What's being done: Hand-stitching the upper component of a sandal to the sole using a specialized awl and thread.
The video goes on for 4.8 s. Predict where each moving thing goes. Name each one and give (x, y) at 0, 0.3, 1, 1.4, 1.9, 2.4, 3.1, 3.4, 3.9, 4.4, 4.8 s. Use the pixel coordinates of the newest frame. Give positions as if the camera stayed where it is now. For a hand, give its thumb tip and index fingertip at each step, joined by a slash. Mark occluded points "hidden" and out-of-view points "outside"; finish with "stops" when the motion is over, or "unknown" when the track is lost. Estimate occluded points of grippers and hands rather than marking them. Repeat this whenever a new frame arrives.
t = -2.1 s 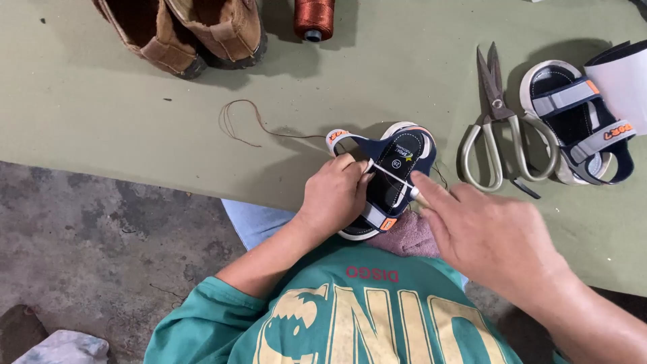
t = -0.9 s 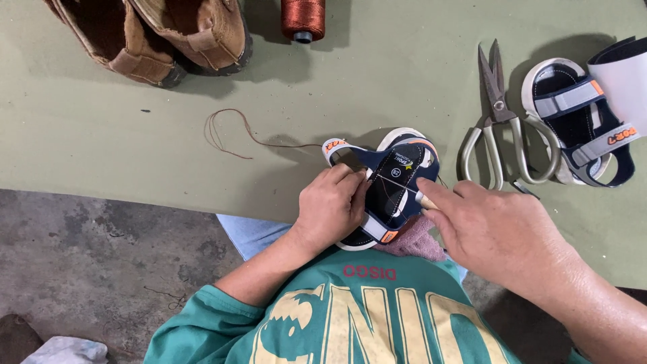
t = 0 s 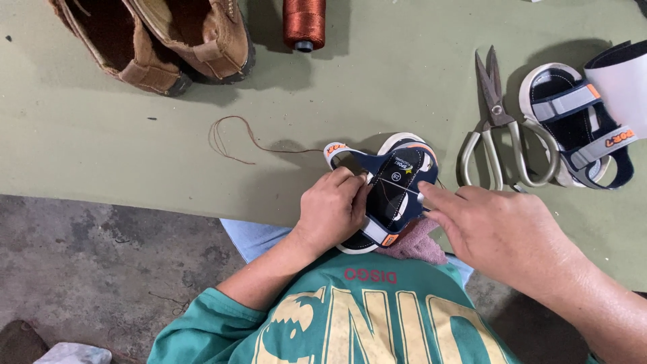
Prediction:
navy child's sandal with white sole: (389, 192) (390, 193) (388, 192) (387, 193) (390, 191) (388, 190) (390, 187) (388, 189) (386, 188) (405, 217) (399, 223)
wooden-handled stitching awl: (422, 198) (420, 199) (419, 199) (418, 199) (423, 200) (411, 196) (412, 194) (408, 196) (403, 194) (422, 234) (416, 245)
left hand: (366, 184)/(362, 183) (365, 186)/(363, 183) (366, 184)/(363, 186) (365, 191)/(358, 192) (362, 195)/(364, 182) (356, 196)/(358, 196) (359, 193)/(366, 183) (357, 199)/(361, 191) (363, 193)/(360, 194) (384, 221)/(377, 198) (375, 235)/(373, 223)
right hand: (437, 214)/(427, 189) (434, 213)/(425, 192) (431, 214)/(425, 190) (426, 215)/(420, 189) (430, 209)/(419, 193) (419, 213)/(411, 189) (422, 198)/(410, 189) (412, 202)/(401, 191) (409, 206)/(401, 189) (416, 248)/(427, 228) (424, 252)/(408, 234)

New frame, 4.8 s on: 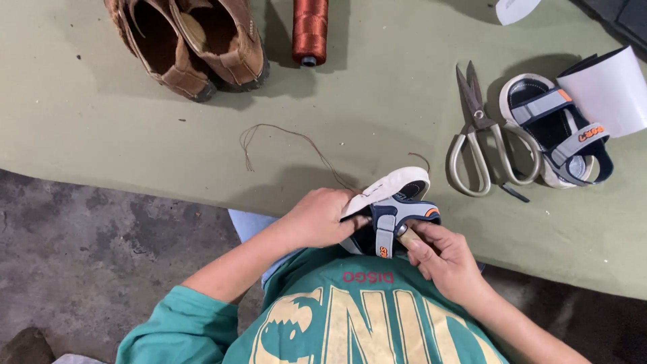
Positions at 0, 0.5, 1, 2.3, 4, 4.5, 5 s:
navy child's sandal with white sole: (387, 210) (400, 181) (393, 188) (387, 182) (377, 180) (388, 182) (392, 186)
wooden-handled stitching awl: (405, 235) (411, 209) (411, 209) (407, 195) (411, 188) (417, 208) (407, 214)
left hand: (364, 220)/(364, 211) (373, 178)/(365, 168) (366, 186)/(351, 193) (368, 187)/(352, 191) unknown
right hand: (411, 239)/(399, 227) (409, 220)/(409, 208) (412, 227)/(414, 200) (405, 200)/(401, 189) (412, 191)/(407, 176) (411, 211)/(408, 199) (401, 216)/(394, 210)

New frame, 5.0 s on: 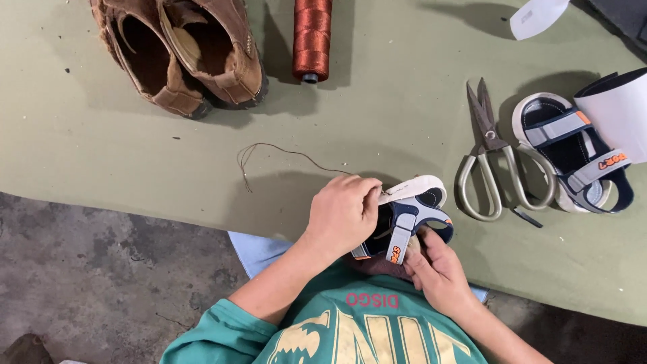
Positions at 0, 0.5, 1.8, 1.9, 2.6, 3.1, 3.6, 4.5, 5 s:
navy child's sandal with white sole: (398, 216) (395, 217) (407, 191) (409, 193) (412, 197) (412, 200) (412, 207) (373, 169) (366, 189)
wooden-handled stitching awl: (413, 246) (411, 243) (414, 219) (414, 222) (418, 233) (421, 237) (424, 242) (433, 247) (464, 202)
length of brown thread: (293, 153) (295, 156) (284, 156) (286, 156) (287, 151) (285, 152) (287, 156) (432, 126) (422, 127)
left hand: (374, 190)/(377, 193) (368, 194)/(372, 199) (386, 174)/(381, 165) (385, 171)/(379, 169) (389, 172)/(380, 171) (390, 174)/(382, 174) (389, 178)/(386, 177) (351, 176)/(367, 133) (347, 159)/(351, 163)
right hand: (408, 249)/(400, 239) (405, 248)/(400, 240) (413, 227)/(408, 228) (410, 231)/(413, 227) (411, 245)/(421, 228) (414, 251)/(428, 224) (419, 247)/(415, 237) (427, 269)/(427, 227) (455, 215)/(470, 192)

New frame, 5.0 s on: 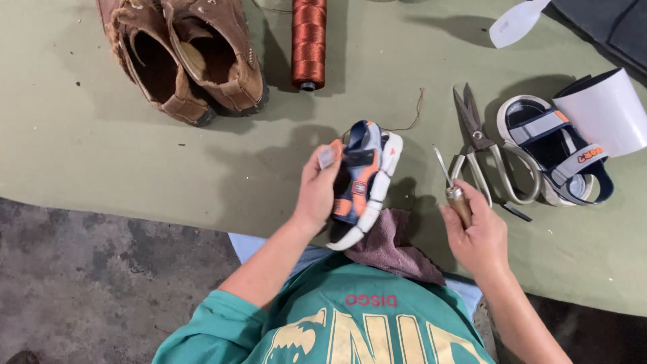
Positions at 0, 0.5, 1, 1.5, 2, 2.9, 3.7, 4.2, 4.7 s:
navy child's sandal with white sole: (362, 184) (385, 198) (384, 200) (383, 199) (382, 198) (380, 198) (376, 201) (380, 205) (388, 208)
wooden-handled stitching awl: (455, 195) (430, 193) (440, 195) (439, 197) (438, 198) (431, 206) (441, 228) (414, 223) (483, 227)
length of brown thread: (412, 124) (388, 125) (387, 127) (389, 126) (388, 127) (389, 126) (387, 130) (385, 128) (376, 126)
left hand: (343, 156)/(347, 160) (331, 151)/(349, 163) (329, 146)/(334, 192) (378, 190)/(381, 184) (367, 184)/(362, 184) (365, 199)/(368, 193) (341, 188)/(342, 197) (366, 193)/(365, 195) (373, 201)/(367, 206)
right hand: (447, 208)/(460, 186) (403, 194)/(411, 179) (411, 207)/(416, 193) (412, 209)/(416, 195) (412, 209)/(417, 196) (409, 217)/(413, 201) (442, 245)/(449, 214) (393, 240)/(409, 230) (448, 249)/(451, 232)

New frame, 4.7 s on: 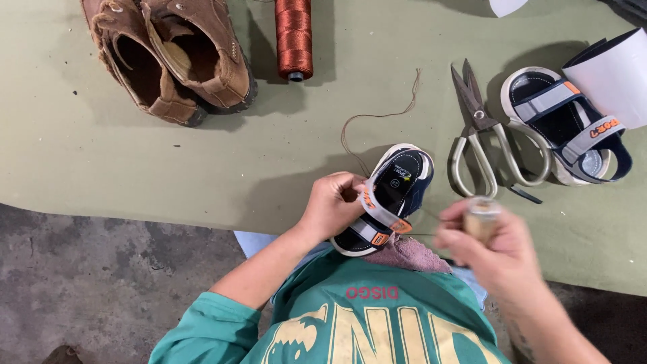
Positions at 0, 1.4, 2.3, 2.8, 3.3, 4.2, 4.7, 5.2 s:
wooden-handled stitching awl: (482, 214) (439, 191) (407, 176) (448, 175) stops
left hand: (369, 192)/(362, 198) (371, 193)/(371, 193) (380, 188)/(382, 190) (371, 186)/(370, 190) (362, 179)/(361, 185) (359, 186)/(363, 190) (361, 190)/(363, 191) (365, 193)/(365, 187)
right hand: (445, 239)/(448, 221) (405, 208)/(412, 203) (391, 190)/(391, 165) (433, 185)/(444, 167) (386, 198)/(390, 185) (388, 187)/(389, 183) (385, 191)/(387, 191) (382, 192)/(384, 192)

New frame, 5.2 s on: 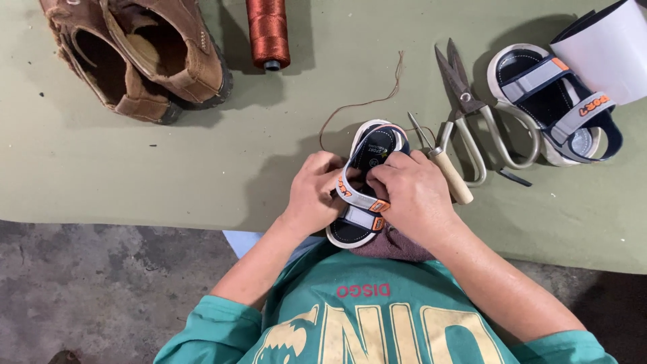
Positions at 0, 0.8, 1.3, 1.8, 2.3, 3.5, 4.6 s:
left hand: (355, 183)/(354, 177) (354, 172)/(354, 172) (344, 171)/(352, 166) (352, 172)/(350, 172) (353, 172)/(348, 171) (356, 176)/(356, 171) (356, 171)/(353, 172)

